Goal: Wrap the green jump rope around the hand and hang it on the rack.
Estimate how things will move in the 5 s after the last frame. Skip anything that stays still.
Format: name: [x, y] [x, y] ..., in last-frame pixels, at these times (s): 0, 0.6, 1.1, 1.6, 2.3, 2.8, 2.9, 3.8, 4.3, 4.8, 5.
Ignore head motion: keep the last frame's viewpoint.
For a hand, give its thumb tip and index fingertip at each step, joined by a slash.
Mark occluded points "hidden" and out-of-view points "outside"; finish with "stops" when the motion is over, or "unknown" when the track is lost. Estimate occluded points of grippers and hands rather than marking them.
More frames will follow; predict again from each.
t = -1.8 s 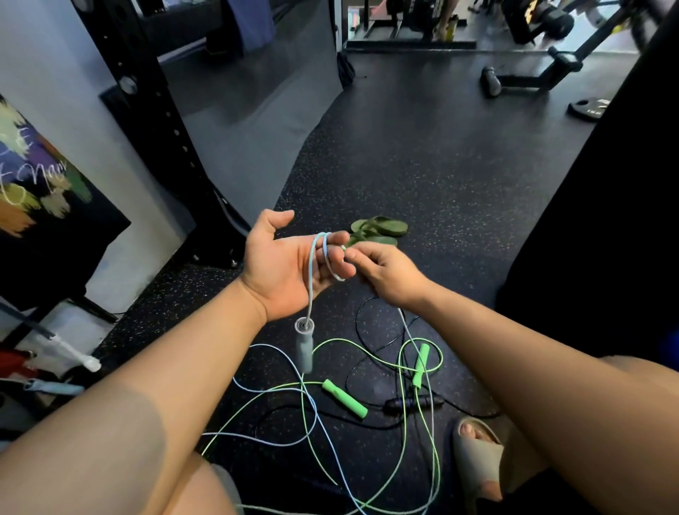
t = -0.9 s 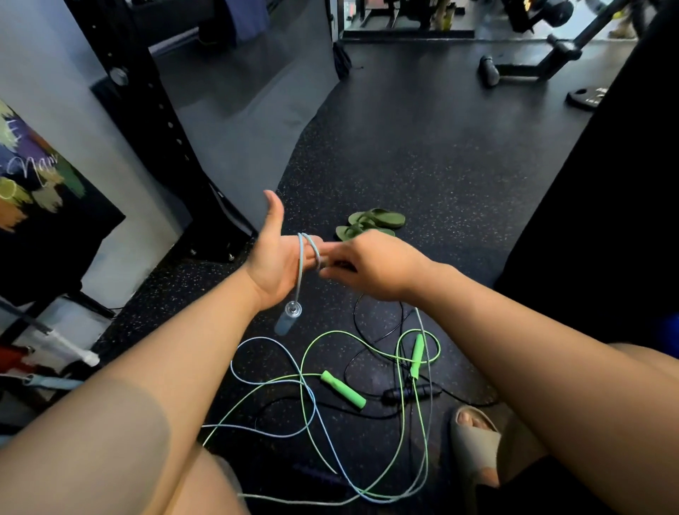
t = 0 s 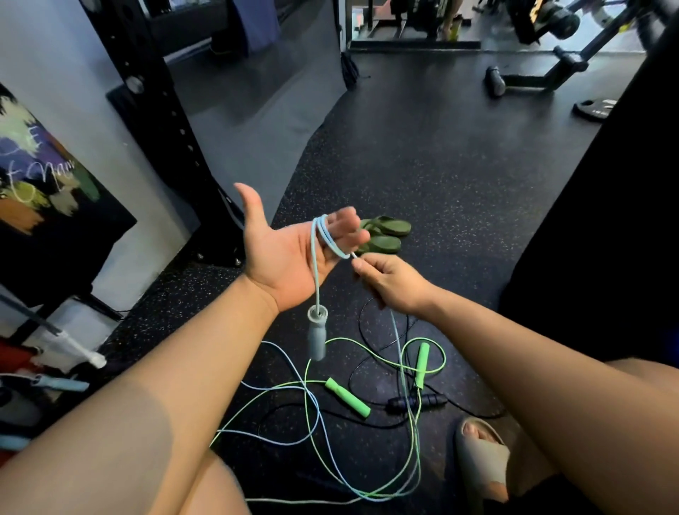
light blue jump rope: [324, 242] [308, 254] [343, 291] [329, 242] [335, 268] [339, 273] [331, 253] [338, 277] [338, 265] [321, 244] [324, 249]
left hand: [241, 183]/[353, 216] [266, 193]/[343, 244] [310, 202]/[372, 304] [248, 182]/[356, 219] [303, 196]/[357, 284] [276, 186]/[361, 271] [254, 180]/[354, 244] [314, 211]/[371, 297] [272, 191]/[367, 260] [251, 194]/[356, 227] [261, 197]/[362, 235]
right hand: [352, 262]/[357, 284] [337, 270]/[342, 278] [352, 258]/[376, 268] [353, 262]/[358, 287] [338, 270]/[354, 272] [358, 243]/[378, 264] [359, 249]/[371, 272] [339, 288]/[361, 274] [359, 250]/[368, 277] [342, 279]/[359, 292] [342, 279]/[370, 289]

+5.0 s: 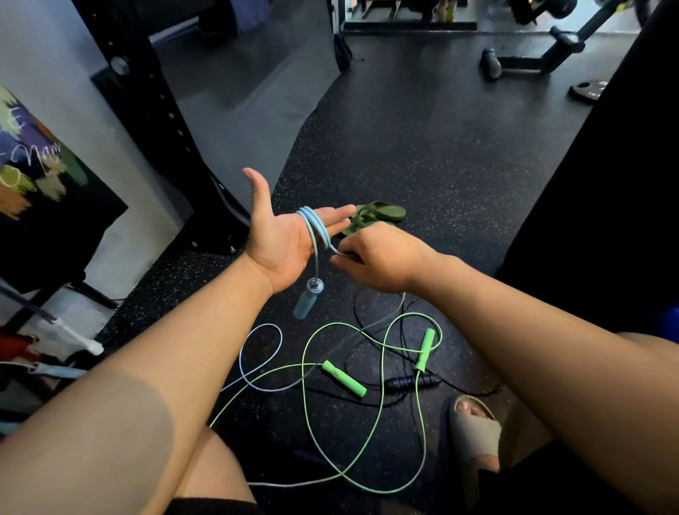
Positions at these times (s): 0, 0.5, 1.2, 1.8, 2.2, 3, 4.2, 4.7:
light blue jump rope: [316, 228] [311, 216] [335, 270] [313, 221] [302, 224] [341, 265] [332, 274] [331, 254]
left hand: [251, 175]/[354, 214] [227, 166]/[337, 188] [319, 194]/[361, 287] [231, 165]/[333, 196] [250, 172]/[321, 207] [306, 184]/[361, 267] [320, 197]/[359, 288] [281, 172]/[347, 259]
right hand: [334, 258]/[362, 267] [343, 262]/[364, 269] [343, 254]/[356, 248] [348, 268]/[347, 276] [339, 268]/[354, 281] [354, 231]/[374, 254] [338, 258]/[352, 256] [349, 230]/[361, 256]

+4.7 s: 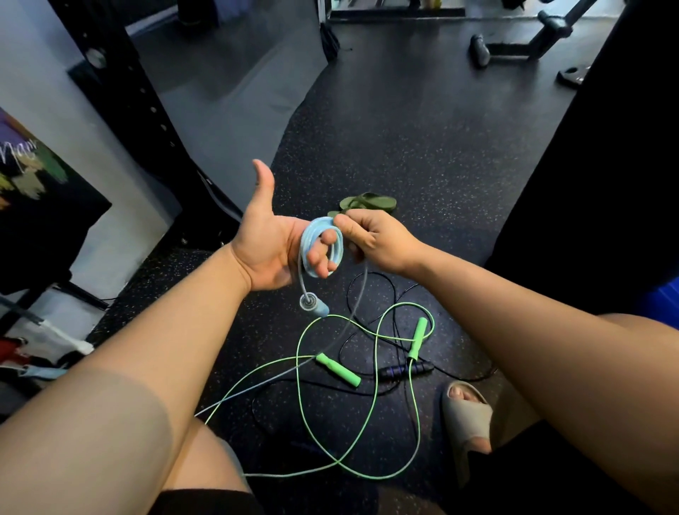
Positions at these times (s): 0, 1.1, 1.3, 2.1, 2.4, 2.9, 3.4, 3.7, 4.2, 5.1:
light blue jump rope: [316, 244] [314, 259] [317, 268] [297, 209] [297, 219] [315, 252] [322, 246] [297, 207] [291, 220] [307, 213]
left hand: [261, 162]/[331, 249] [301, 185]/[343, 277] [302, 179]/[342, 275] [210, 156]/[313, 185] [256, 166]/[320, 210] [307, 185]/[345, 276] [263, 165]/[335, 248] [201, 146]/[303, 182] [242, 161]/[316, 207] [209, 148]/[299, 199]
right hand: [334, 220]/[347, 246] [321, 254]/[337, 244] [325, 246]/[343, 238] [327, 277]/[320, 282] [315, 262]/[327, 274] [322, 252]/[347, 262] [330, 210]/[350, 238] [336, 254]/[337, 266] [320, 250]/[343, 261] [342, 223]/[348, 248]

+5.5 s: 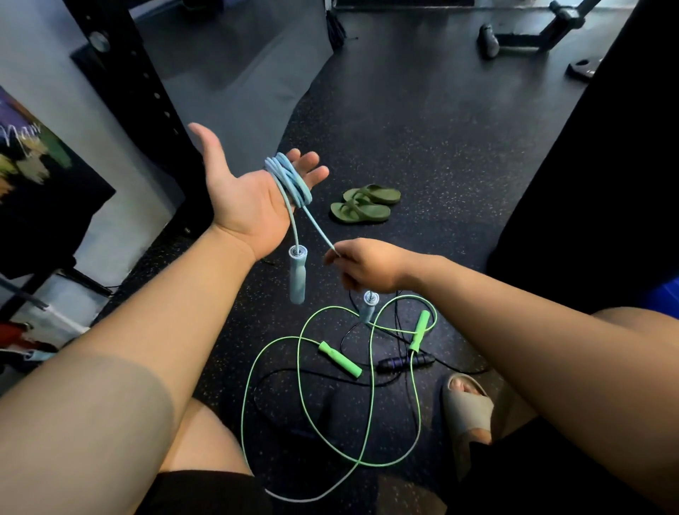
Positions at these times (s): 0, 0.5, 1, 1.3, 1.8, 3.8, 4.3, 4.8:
light blue jump rope: [290, 185] [318, 231] [331, 240] [328, 240] [309, 229] [38, 373] [26, 377] [26, 371]
left hand: [204, 125]/[303, 153] [318, 162]/[336, 255] [291, 150]/[332, 241] [282, 146]/[323, 234] [259, 139]/[299, 218] outside unknown
right hand: [335, 259]/[326, 265] [322, 240]/[340, 240] [345, 194]/[361, 225] [337, 202]/[323, 226] [303, 199]/[309, 220] outside outside outside/[1, 345]

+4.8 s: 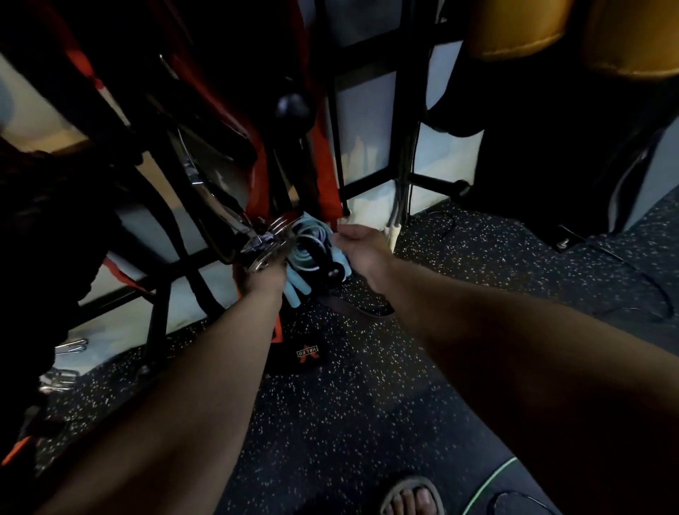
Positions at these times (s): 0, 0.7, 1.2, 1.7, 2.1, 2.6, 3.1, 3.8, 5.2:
green jump rope: [488, 482] [488, 482] [488, 482] [488, 482] [488, 482] outside outside hidden hidden
left hand: [289, 237]/[279, 255] [453, 334]/[438, 325] outside outside outside outside outside unknown
right hand: [333, 241]/[336, 233] [560, 397]/[562, 401] outside outside outside outside outside unknown

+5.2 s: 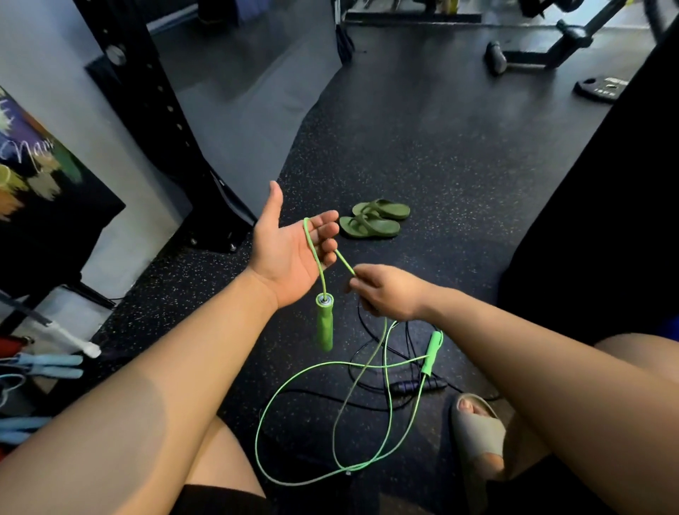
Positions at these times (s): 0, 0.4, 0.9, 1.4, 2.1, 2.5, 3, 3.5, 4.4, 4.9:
green jump rope: [355, 345] [356, 350] [367, 358] [353, 327] [339, 311] [365, 330] [340, 287] [323, 283] [342, 276] [307, 262]
left hand: [278, 185]/[340, 220] [288, 206]/[335, 240] [333, 215]/[387, 313] [265, 186]/[367, 237] [294, 205]/[357, 251] [331, 214]/[384, 304] [243, 184]/[349, 219] [277, 198]/[339, 239] [248, 183]/[352, 228] [221, 188]/[318, 201]
right hand: [350, 282]/[356, 293] [341, 295]/[355, 302] [357, 291]/[367, 273] [366, 256]/[369, 282] [345, 279]/[357, 284] [364, 271]/[381, 266] [359, 272]/[366, 298] [344, 282]/[354, 291] [364, 259]/[370, 283] [353, 301]/[357, 314]

